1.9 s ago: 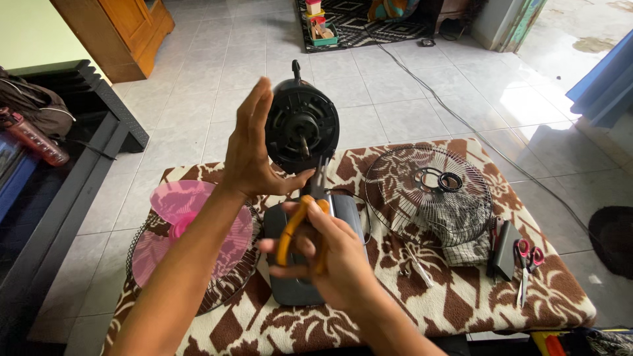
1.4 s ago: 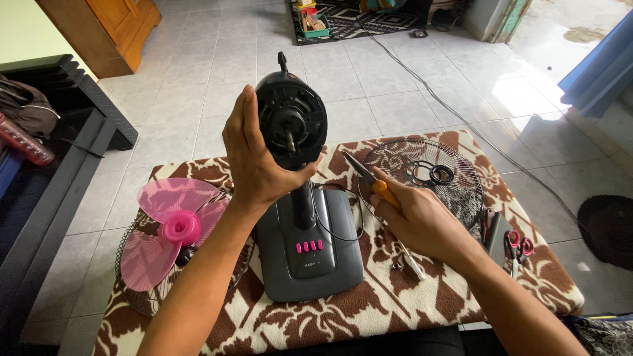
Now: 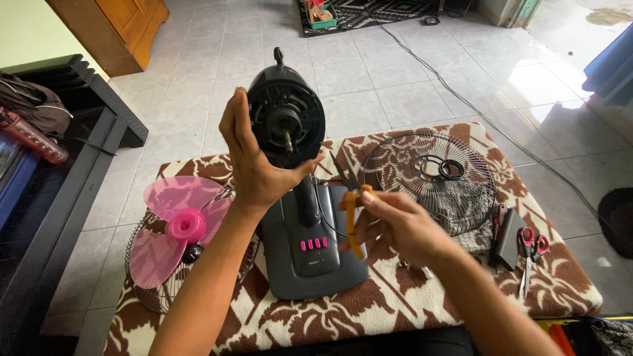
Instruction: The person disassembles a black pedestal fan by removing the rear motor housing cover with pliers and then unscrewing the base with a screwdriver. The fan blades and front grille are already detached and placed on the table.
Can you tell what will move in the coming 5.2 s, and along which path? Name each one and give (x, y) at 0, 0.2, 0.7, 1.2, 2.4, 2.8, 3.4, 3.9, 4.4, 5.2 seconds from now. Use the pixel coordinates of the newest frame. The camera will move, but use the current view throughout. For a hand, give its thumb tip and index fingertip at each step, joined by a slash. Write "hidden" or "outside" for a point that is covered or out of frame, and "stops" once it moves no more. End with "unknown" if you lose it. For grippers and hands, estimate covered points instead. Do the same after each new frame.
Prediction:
orange-handled pliers: (355, 201) (333, 201) (315, 193) (306, 184) (303, 211) (367, 169) (359, 161) (359, 160) (355, 162) (351, 171)
black rear motor housing cover: (280, 76) (282, 75) (282, 75) (281, 73) (283, 75) (292, 83) (306, 84) (304, 84) (299, 83) (293, 82)
black fan body with pink buttons: (310, 225) (307, 223) (309, 221) (312, 220) (305, 222) (315, 220) (324, 213) (320, 215) (315, 215) (310, 217)
left hand: (325, 155)/(244, 98) (317, 149)/(247, 93) (321, 144)/(249, 91) (309, 162)/(249, 94) (322, 148)/(251, 101) (316, 142)/(259, 103) (324, 155)/(261, 103) (321, 153)/(260, 104) (320, 153)/(258, 101) (311, 143)/(260, 98)
right hand: (369, 195)/(345, 209) (350, 191)/(311, 205) (333, 187)/(293, 193) (318, 175)/(280, 177) (319, 211)/(281, 217) (366, 179)/(365, 157) (360, 177)/(359, 137) (358, 175)/(359, 134) (356, 175)/(361, 143) (351, 180)/(362, 164)

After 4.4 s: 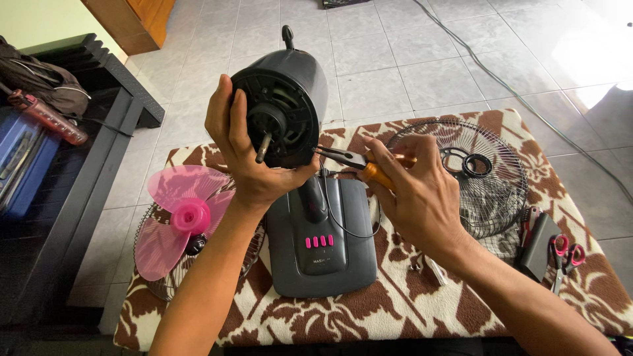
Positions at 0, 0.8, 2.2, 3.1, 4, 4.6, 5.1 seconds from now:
orange-handled pliers: (364, 166) (358, 175) (354, 184) (387, 293) stops
round black motor front plate: (271, 120) (276, 119) (282, 122) (283, 124) (285, 126) (286, 127) (297, 131)
black rear motor housing cover: (297, 72) (294, 71) (283, 66) (289, 71) stops
left hand: (324, 154)/(247, 96) (314, 142)/(247, 92) (316, 149)/(243, 89) (260, 160)/(234, 123) (272, 168)/(233, 128) (265, 135)/(227, 108) (327, 130)/(269, 79)
right hand: (366, 179)/(373, 143) (359, 184)/(374, 165) (358, 198)/(374, 200) (363, 223)/(371, 213) (291, 142)/(329, 106) (309, 144)/(326, 107) (302, 157)/(327, 118)

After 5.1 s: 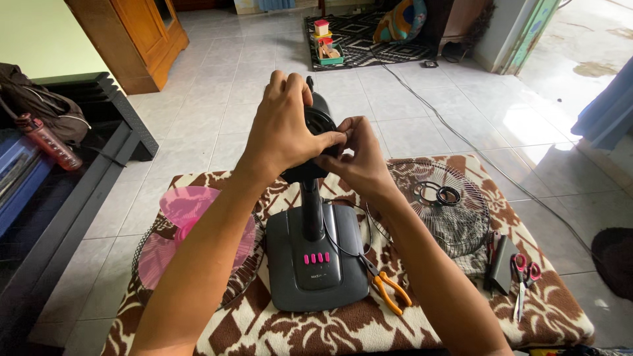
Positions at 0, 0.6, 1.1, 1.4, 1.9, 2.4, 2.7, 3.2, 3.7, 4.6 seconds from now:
black rear motor housing cover: (318, 103) (318, 103) (320, 104) (322, 102) (324, 104) (315, 100) (304, 102) stops
left hand: (341, 139)/(304, 102) (334, 124)/(306, 105) (338, 144)/(308, 106) (349, 146)/(311, 112) (350, 141)/(317, 114) (328, 128)/(314, 99) (274, 146)/(266, 138) (275, 144)/(278, 168) (272, 141)/(289, 161) (269, 145)/(283, 167)
right hand: (320, 160)/(339, 134) (337, 154)/(342, 101) (325, 90)/(304, 102) (322, 95)/(310, 101) (327, 96)/(309, 100) (337, 106)/(306, 117) (360, 139)/(350, 133) (330, 140)/(344, 139) (334, 136)/(338, 145) (332, 153)/(339, 148)

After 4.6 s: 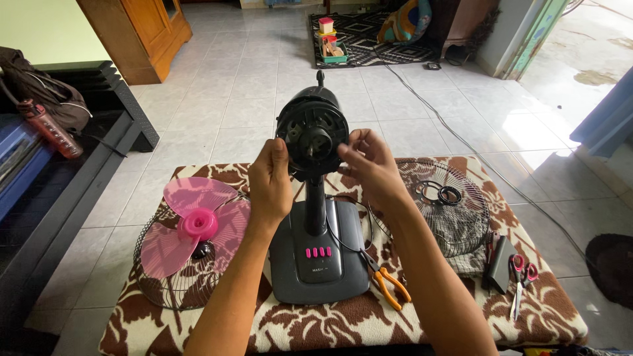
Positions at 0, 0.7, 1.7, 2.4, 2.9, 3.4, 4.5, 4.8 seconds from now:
round black motor front plate: (313, 138) (309, 142) (311, 155) (305, 164) (309, 161) (314, 259) (222, 308) (165, 326)
left hand: (279, 140)/(291, 162) (317, 161)/(300, 140) (334, 173)/(283, 126) (323, 179)/(286, 145) (329, 183)/(270, 131) (306, 278)/(291, 261) (200, 323)/(194, 327) (148, 345)/(147, 353)
right hand: (340, 150)/(347, 145) (328, 154)/(342, 149) (337, 169)/(344, 161) (353, 178)/(347, 174) (354, 179)/(345, 173) (343, 270)/(342, 267) (243, 320)/(253, 328) (192, 319)/(198, 316)

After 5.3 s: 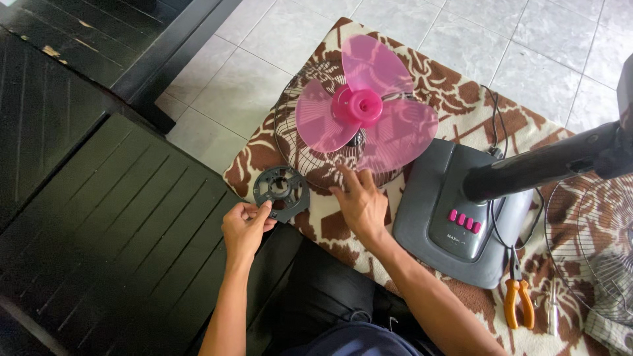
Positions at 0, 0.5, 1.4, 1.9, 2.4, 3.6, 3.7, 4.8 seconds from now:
round black motor front plate: (281, 192) (273, 179) (282, 178) stops
pink fan blade: (360, 106) (362, 99) (373, 98) stops
black wire front grille: (331, 164) (337, 161) (340, 155) stops
left hand: (267, 201)/(262, 211) (253, 176)/(244, 185) outside outside (614, 127)/outside outside outside outside
right hand: (331, 190)/(340, 164) (344, 189)/(349, 163) outside outside outside outside outside outside

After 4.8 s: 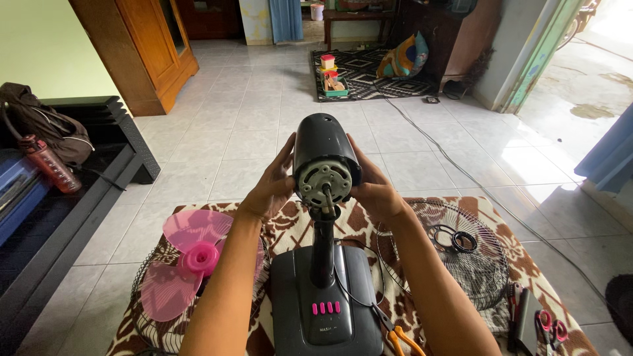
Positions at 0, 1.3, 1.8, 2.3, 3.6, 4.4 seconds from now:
black rear motor housing cover: (323, 138) (266, 188) (219, 330) outside outside outside
black fan power cord: (361, 303) (361, 303) (361, 303) (361, 303) (361, 303) (369, 224)
left hand: (292, 182)/(296, 136) (235, 196)/(247, 195) outside/(174, 317) outside (339, 307)/(310, 281) (333, 312)/(309, 287)
right hand: (355, 194)/(343, 137) (333, 198)/(329, 190) (351, 270)/(343, 269) outside/(236, 329) (375, 310)/(381, 302) (399, 237)/(395, 233)

